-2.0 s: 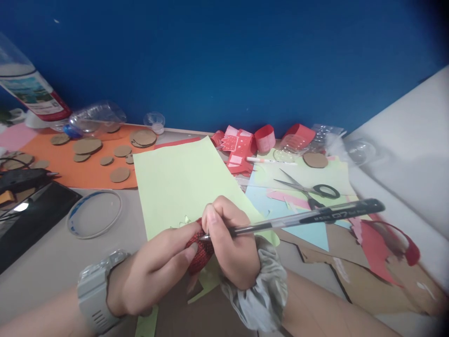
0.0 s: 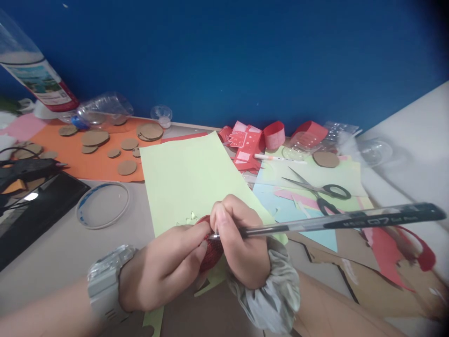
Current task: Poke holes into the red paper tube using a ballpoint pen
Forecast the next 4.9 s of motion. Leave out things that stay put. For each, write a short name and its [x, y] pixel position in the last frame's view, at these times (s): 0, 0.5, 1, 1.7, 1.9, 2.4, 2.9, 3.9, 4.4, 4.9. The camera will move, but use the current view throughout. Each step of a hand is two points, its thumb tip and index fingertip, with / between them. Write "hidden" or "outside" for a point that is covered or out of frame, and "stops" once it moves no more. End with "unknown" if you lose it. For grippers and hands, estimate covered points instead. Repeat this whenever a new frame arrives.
clear and black ballpoint pen: [306, 226] [307, 226] [307, 227] [308, 229] [308, 228] [307, 229] [308, 229] [309, 234] [294, 218] [290, 213]
left hand: [209, 242]/[207, 269] [208, 243]/[206, 270] [209, 246]/[200, 269] [209, 244]/[202, 268] [209, 242]/[204, 269] [212, 243]/[200, 269] [211, 243]/[207, 272] [212, 245]/[201, 269] [210, 237]/[203, 261] [206, 245]/[209, 256]
right hand: [214, 207]/[226, 234] [215, 206]/[227, 235] [215, 206]/[227, 234] [217, 207]/[226, 235] [217, 208]/[226, 236] [214, 208]/[225, 236] [214, 207]/[226, 237] [216, 208]/[224, 236] [227, 199]/[229, 229] [224, 198]/[229, 226]

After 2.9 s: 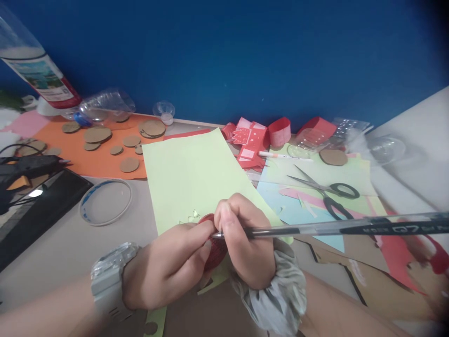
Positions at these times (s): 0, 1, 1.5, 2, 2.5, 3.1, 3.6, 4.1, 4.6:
red patterned paper tube: [215, 245] [216, 245] [214, 238] [212, 238] [212, 232] [201, 200] [205, 202] [222, 235] [223, 240]
clear and black ballpoint pen: [317, 228] [318, 234] [302, 217] [297, 212] [286, 210] [280, 216] [319, 251] [343, 314] [340, 303]
left hand: [215, 240]/[211, 270] [216, 243]/[205, 266] [214, 235]/[207, 258] [210, 243]/[213, 254] [218, 240]/[218, 241] [209, 213]/[210, 200] [215, 210]/[218, 207] [223, 247]/[222, 256] [224, 251]/[224, 275]
right hand: [218, 204]/[230, 235] [221, 205]/[228, 234] [231, 197]/[234, 227] [228, 195]/[234, 224] [244, 187]/[234, 215] [238, 170]/[235, 184] [258, 181]/[253, 196] [243, 229]/[242, 256] [238, 231]/[248, 257]

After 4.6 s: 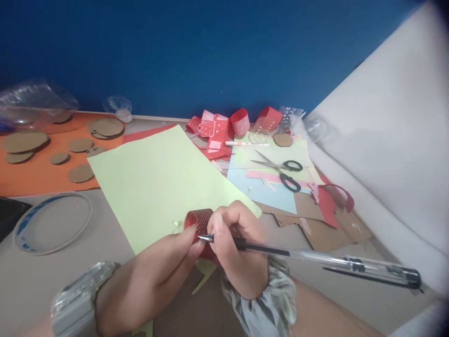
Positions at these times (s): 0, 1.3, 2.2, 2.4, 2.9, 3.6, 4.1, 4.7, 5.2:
clear and black ballpoint pen: [291, 254] [283, 238] [282, 235] [282, 234] [281, 232] [278, 228] stops
left hand: [203, 240]/[206, 263] [204, 239]/[206, 261] [202, 240]/[209, 256] [203, 239]/[209, 257] [203, 239]/[210, 256] [204, 238]/[214, 253] stops
right hand: [211, 218]/[223, 240] [208, 213]/[225, 235] [211, 210]/[225, 232] [211, 209]/[224, 232] [212, 208]/[224, 232] [214, 205]/[222, 232] stops

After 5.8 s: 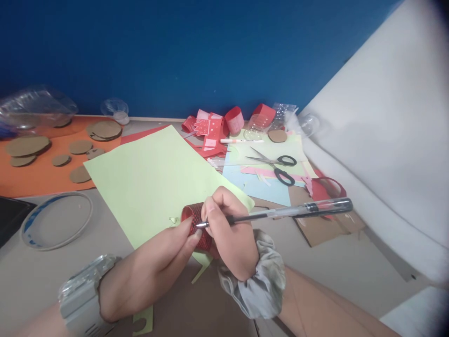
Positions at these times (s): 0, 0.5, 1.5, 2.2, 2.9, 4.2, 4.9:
clear and black ballpoint pen: [267, 215] [266, 215] [268, 215] [275, 228] [273, 224] [270, 219] [268, 216]
left hand: [199, 231]/[209, 244] [199, 231]/[211, 241] [200, 230]/[213, 240] [200, 236]/[198, 254] [198, 237]/[203, 249] [201, 234]/[205, 251] [203, 234]/[209, 246]

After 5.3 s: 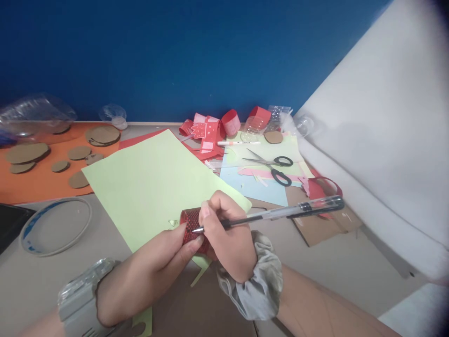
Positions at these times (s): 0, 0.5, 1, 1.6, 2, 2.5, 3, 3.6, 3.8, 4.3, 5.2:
clear and black ballpoint pen: [262, 216] [267, 219] [266, 220] [265, 220] [264, 221] [266, 225] [264, 225] [268, 218] [270, 221] [277, 224] [272, 218]

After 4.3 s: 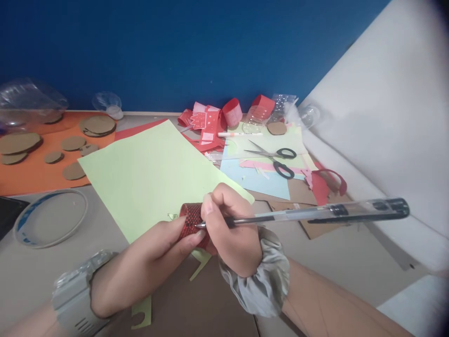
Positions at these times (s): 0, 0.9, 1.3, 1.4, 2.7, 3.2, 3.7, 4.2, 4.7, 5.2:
clear and black ballpoint pen: [281, 216] [275, 210] [273, 210] [273, 209] [271, 205] [271, 204] [270, 204] [271, 204] [269, 203] [267, 205]
right hand: [200, 201]/[217, 224] [204, 196]/[217, 219] stops

